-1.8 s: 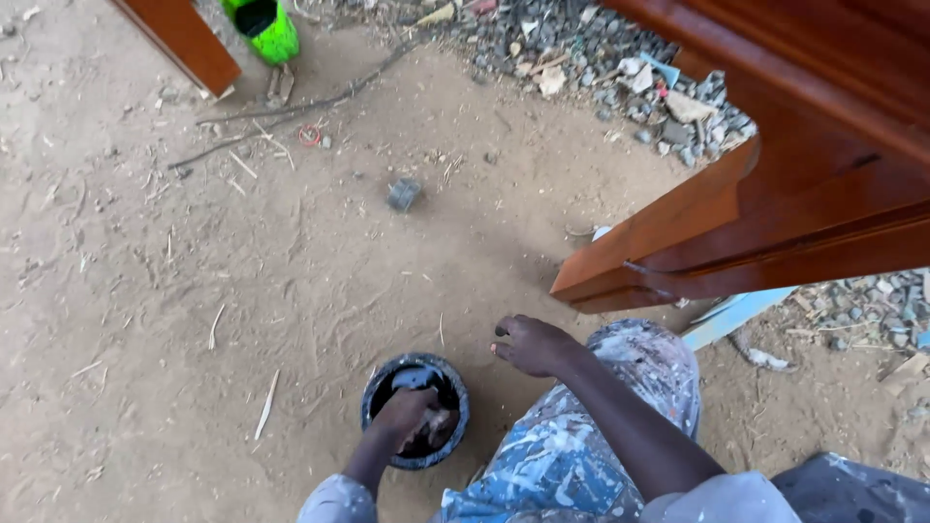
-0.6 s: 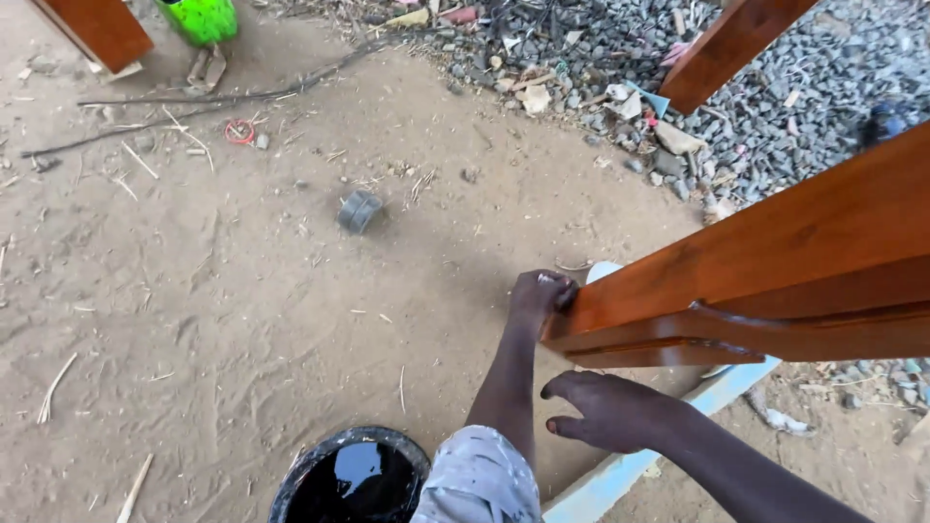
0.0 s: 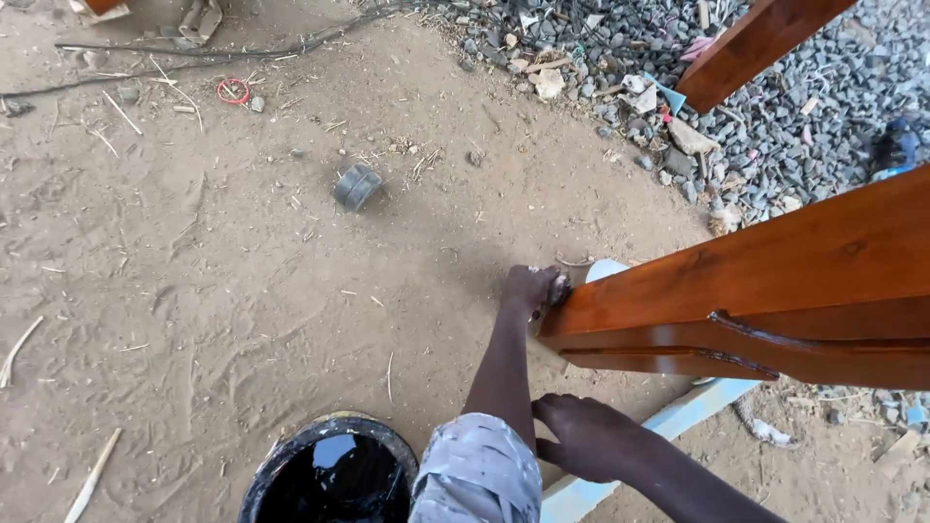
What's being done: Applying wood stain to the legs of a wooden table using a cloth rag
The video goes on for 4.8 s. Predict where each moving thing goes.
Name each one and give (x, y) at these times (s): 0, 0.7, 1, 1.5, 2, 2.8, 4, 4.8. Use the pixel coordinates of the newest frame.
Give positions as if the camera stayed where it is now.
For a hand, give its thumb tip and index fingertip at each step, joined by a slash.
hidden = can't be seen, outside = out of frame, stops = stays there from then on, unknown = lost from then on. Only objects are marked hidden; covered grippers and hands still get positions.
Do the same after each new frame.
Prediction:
stain-soaked cloth rag: (557, 288) (646, 295) (567, 320) (581, 350) (667, 381) outside outside outside
left hand: (545, 290)/(551, 276) (653, 295)/(652, 292) (573, 316)/(573, 322) (592, 346)/(584, 340) (671, 361)/(660, 366) outside outside/(375, 510) (365, 519)/outside
right hand: (531, 446)/(528, 422) (543, 446)/(536, 425) (568, 456)/(562, 430) (634, 486)/(622, 445) (730, 501)/(705, 455) (783, 509)/(752, 464) outside/(625, 498) (567, 512)/(550, 472)

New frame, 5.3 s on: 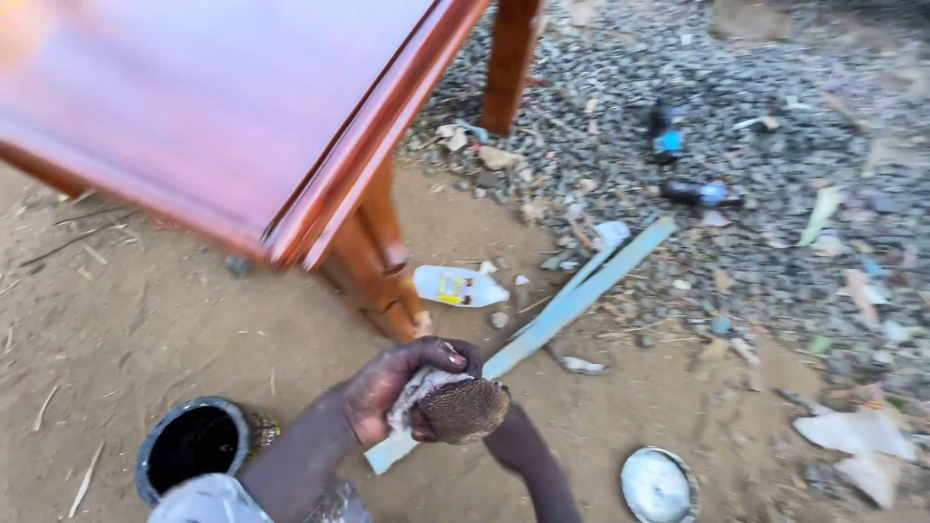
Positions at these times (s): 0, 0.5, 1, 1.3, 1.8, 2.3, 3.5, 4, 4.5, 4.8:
stain-soaked cloth rag: (450, 405) (675, 447) (568, 262) (533, 214) (603, 129) hidden (407, 321) (378, 318) (371, 311) (337, 211)
left hand: (456, 368)/(464, 381) (631, 384)/(645, 373) (539, 252)/(536, 247) (528, 219)/(518, 223) (616, 108)/(582, 141) (375, 222)/(373, 226) (422, 307)/(417, 312) (383, 298)/(390, 298) (374, 273)/(364, 277) (357, 214)/(352, 216)
right hand: (477, 414)/(471, 400) (657, 419)/(627, 398) (520, 159)/(501, 171) (536, 209)/(522, 216) (610, 140)/(596, 161) (501, 252)/(481, 261) (495, 250)/(473, 240) (484, 261)/(467, 262) (473, 261)/(454, 265) (470, 228)/(446, 234)

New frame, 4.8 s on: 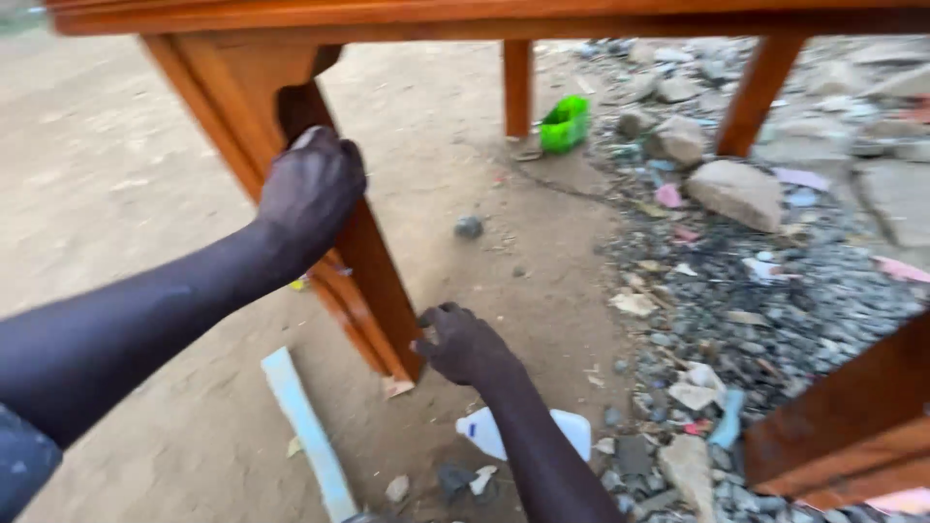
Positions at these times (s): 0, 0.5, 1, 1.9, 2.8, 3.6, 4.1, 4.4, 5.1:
stain-soaked cloth rag: (308, 141) (319, 149) (323, 178) (336, 233) (431, 300) (423, 350) (320, 253) (206, 160) (193, 125)
left hand: (330, 170)/(329, 168) (364, 182)/(363, 183) (373, 195)/(374, 200) (332, 252)/(351, 238) (448, 311)/(451, 316) (435, 361)/(432, 362) (293, 270)/(302, 260) (228, 168)/(220, 159) (210, 127)/(213, 127)
right hand: (415, 344)/(423, 327) (461, 339)/(469, 322) (471, 342)/(477, 326) (448, 339)/(453, 322) (508, 406)/(518, 394) (440, 398)/(448, 385) (357, 300)/(372, 285) (378, 286)/(393, 275) (335, 294)/(339, 282)

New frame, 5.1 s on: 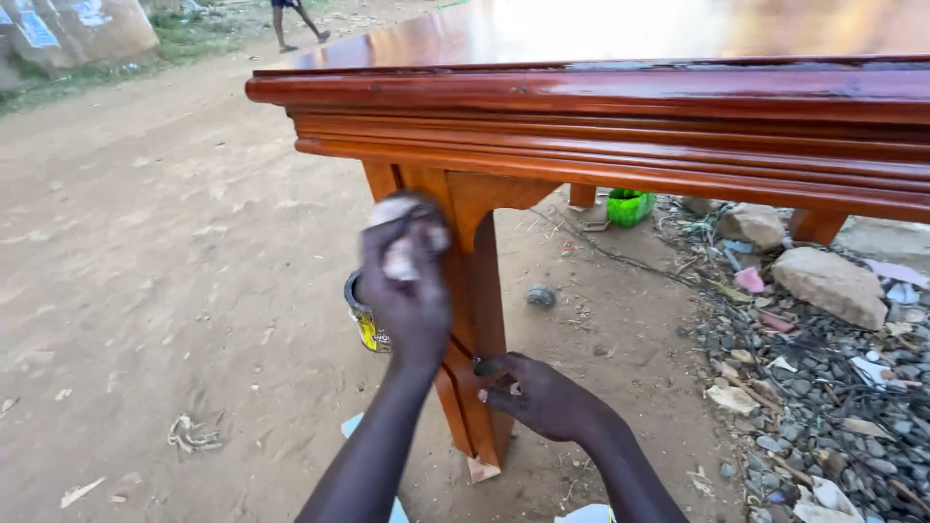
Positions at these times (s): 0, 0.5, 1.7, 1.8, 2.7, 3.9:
stain-soaked cloth rag: (405, 232) (310, 170) (313, 18) (361, 44) (99, 480) (354, 307)
left hand: (423, 236)/(420, 234) (335, 183)/(327, 167) (288, 42)/(312, 3) (358, 65)/(374, 15) (132, 463)/(150, 458) (369, 307)/(367, 307)
right hand: (480, 390)/(474, 373) (534, 457)/(520, 421) (581, 157)/(585, 228) (587, 209)/(594, 265) (92, 392)/(129, 417) (395, 311)/(419, 322)

